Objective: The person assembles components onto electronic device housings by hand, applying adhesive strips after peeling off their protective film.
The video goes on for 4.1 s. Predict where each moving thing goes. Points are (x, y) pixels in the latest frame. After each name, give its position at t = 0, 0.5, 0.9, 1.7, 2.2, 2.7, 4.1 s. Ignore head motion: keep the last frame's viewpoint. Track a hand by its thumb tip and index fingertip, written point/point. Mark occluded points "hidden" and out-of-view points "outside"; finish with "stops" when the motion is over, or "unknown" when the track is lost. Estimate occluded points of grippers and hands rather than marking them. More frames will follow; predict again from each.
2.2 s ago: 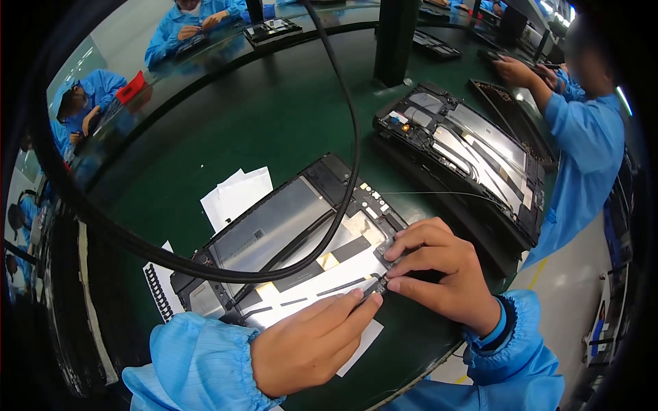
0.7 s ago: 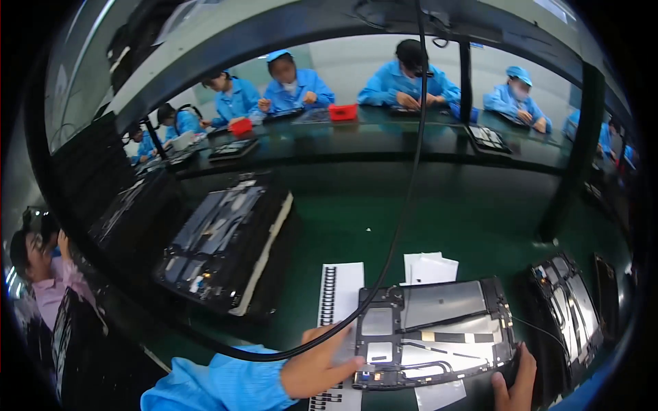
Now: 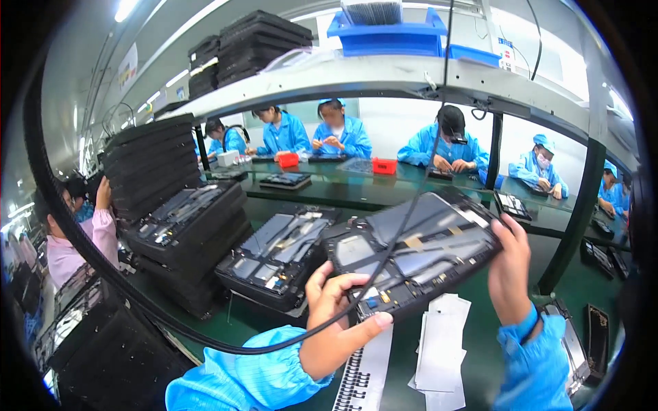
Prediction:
black tablet housing on foam tray: (413, 252) (278, 232) (275, 245) (280, 249) (262, 213) stops
black tablet housing on foam tray: (565, 344) (565, 344) (565, 344) (565, 344) (565, 344) (565, 344) (555, 308)
left hand: (388, 321)/(364, 273) (280, 294)/(254, 269) (257, 309)/(233, 278) (228, 282)/(206, 267) outside outside (526, 258)/(502, 251)
right hand: (497, 221)/(500, 212) (337, 183)/(347, 180) (333, 193)/(340, 194) (344, 195)/(342, 204) (423, 244)/(424, 245) (458, 327)/(463, 322) (599, 360)/(597, 344)

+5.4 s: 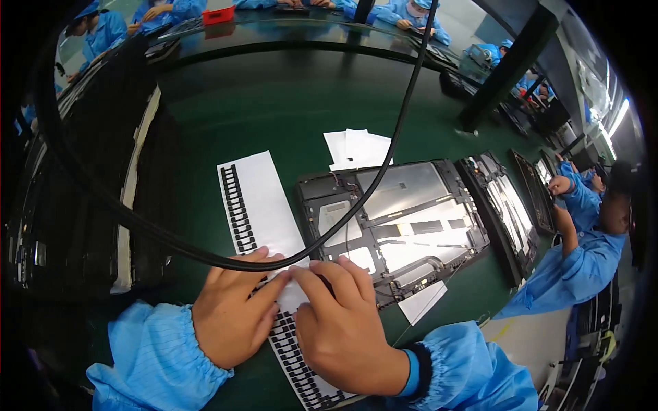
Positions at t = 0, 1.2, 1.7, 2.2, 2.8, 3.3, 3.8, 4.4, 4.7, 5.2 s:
black tablet housing on foam tray: (393, 228) (389, 227) (386, 231) (385, 233) (383, 229) (396, 236) (396, 236) (395, 222) (405, 215) (412, 212)
left hand: (267, 310)/(285, 278) (366, 329)/(391, 320) (383, 325)/(394, 313) (383, 325)/(395, 316) (384, 324)/(403, 311) (298, 355)/(316, 324) (292, 352)/(310, 324) (432, 302)/(443, 288) (441, 296)/(455, 278) (456, 301)/(460, 282)
right hand: (303, 323)/(309, 310) (435, 299)/(439, 293) (435, 300)/(440, 292) (433, 302)/(438, 289) (436, 296)/(439, 285) (337, 374)/(340, 367) (381, 381)/(386, 371) (474, 269)/(476, 267) stops

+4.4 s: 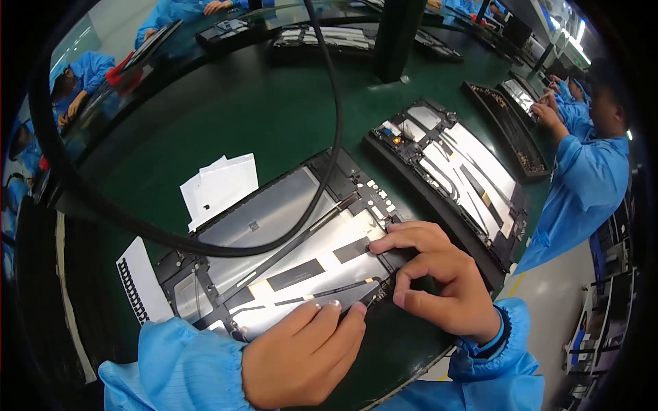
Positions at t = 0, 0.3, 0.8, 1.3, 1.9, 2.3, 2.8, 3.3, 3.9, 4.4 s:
black tablet housing on foam tray: (283, 257) (284, 250) (289, 245) (284, 243) (280, 263) (283, 276) (281, 265) (279, 261) (270, 226) hidden
left hand: (340, 353)/(355, 332) (341, 353)/(354, 332) (371, 352)/(379, 322) (374, 350)/(379, 318) (272, 385)/(297, 356) (187, 357)/(164, 320) (301, 369)/(314, 342) (298, 371)/(305, 335) (219, 333)/(150, 267) unknown
right hand: (405, 297)/(405, 296) (402, 305)/(404, 298) (405, 302)/(408, 292) (404, 301)/(401, 289) (429, 285)/(434, 261) (404, 309)/(389, 292) (399, 309)/(381, 292) (412, 300)/(413, 263) (429, 242)/(437, 153) (38, 97)/(49, 99)

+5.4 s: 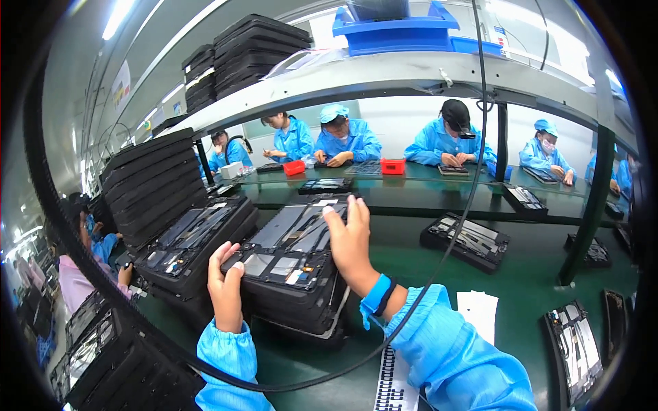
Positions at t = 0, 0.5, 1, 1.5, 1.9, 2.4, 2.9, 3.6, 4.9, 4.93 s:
black tablet housing on foam tray: (296, 238) (280, 236) (280, 236) (280, 236) (280, 236) (280, 236) (280, 236) (280, 236) hidden hidden
black tablet housing on foam tray: (465, 241) (447, 234) (447, 237) (435, 235) (462, 219) (487, 350) (476, 373) (467, 360) stops
left hand: (236, 268)/(227, 244) (376, 334)/(384, 320) (398, 240)/(393, 233) (407, 231)/(386, 221) (423, 207)/(398, 198) (376, 380)/(388, 349) (374, 391)/(388, 367) (434, 332)/(442, 319) (366, 402)/(389, 387) (366, 405)/(389, 389)
right hand: (321, 209)/(349, 197) (474, 244)/(478, 239) (449, 264)/(447, 257) (462, 230)/(474, 237) (508, 214)/(508, 215) (555, 339)/(557, 315) (536, 361)/(545, 340) (463, 307)/(464, 306) (453, 409)/(459, 401) (476, 404)/(480, 397)

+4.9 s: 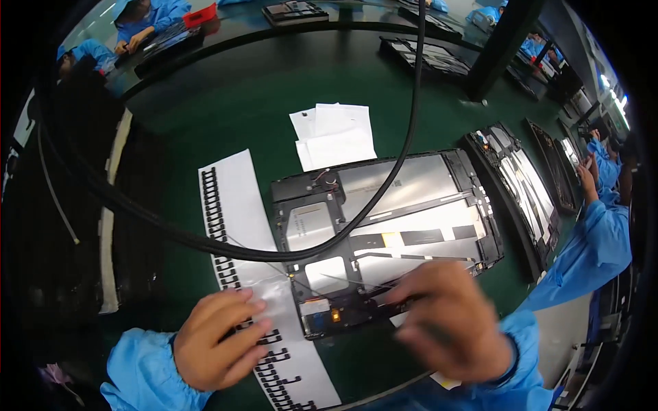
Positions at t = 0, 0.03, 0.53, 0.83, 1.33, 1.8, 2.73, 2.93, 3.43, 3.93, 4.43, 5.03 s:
black tablet housing on foam tray: (386, 236) (386, 236) (382, 236) (382, 237) (381, 236) (380, 235) (398, 238) (398, 238) (398, 238) (391, 225) (393, 221) (400, 220)
left hand: (262, 351)/(274, 325) (263, 357)/(275, 331) (342, 349)/(366, 344) (346, 350)/(367, 345) (366, 354)/(386, 336) (366, 345)/(381, 328) (340, 355)/(368, 341) (287, 367)/(307, 346) (282, 362)/(300, 339) (410, 337)/(429, 320) (426, 327)/(440, 309) (466, 316)/(472, 285)
right hand: (394, 337)/(399, 328) (427, 318)/(433, 311) (424, 318)/(431, 308) (421, 317)/(426, 310) (419, 317)/(425, 309) (424, 327)/(428, 310) (433, 327)/(436, 310) (338, 392)/(344, 384) (329, 410)/(331, 403) (489, 287)/(492, 282) (484, 291)/(484, 281) (490, 292)/(498, 277)

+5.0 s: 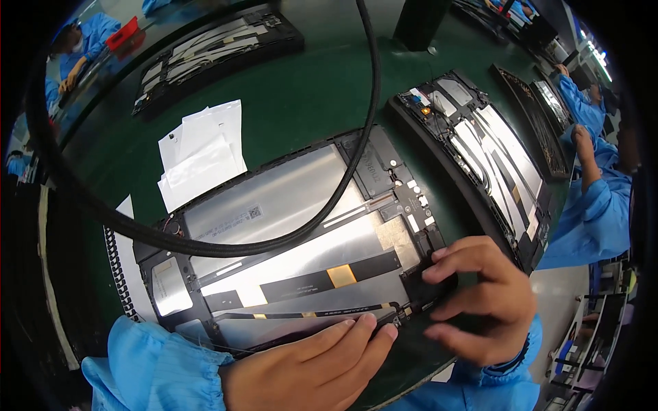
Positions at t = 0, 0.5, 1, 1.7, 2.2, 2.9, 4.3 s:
black tablet housing on foam tray: (290, 245) (292, 242) (284, 244) (251, 171) hidden (26, 254) (21, 274)
black tablet housing on foam tray: (214, 57) (214, 57) (214, 57) (214, 57) (214, 57) (214, 57) (120, 119)
left hand: (383, 375)/(391, 337) (378, 368)/(387, 333) (341, 373)/(375, 346) (187, 358)/(94, 281) unknown
right hand: (433, 329)/(442, 315) (417, 327)/(419, 321) (396, 322)/(390, 316) (448, 208)/(454, 127) unknown

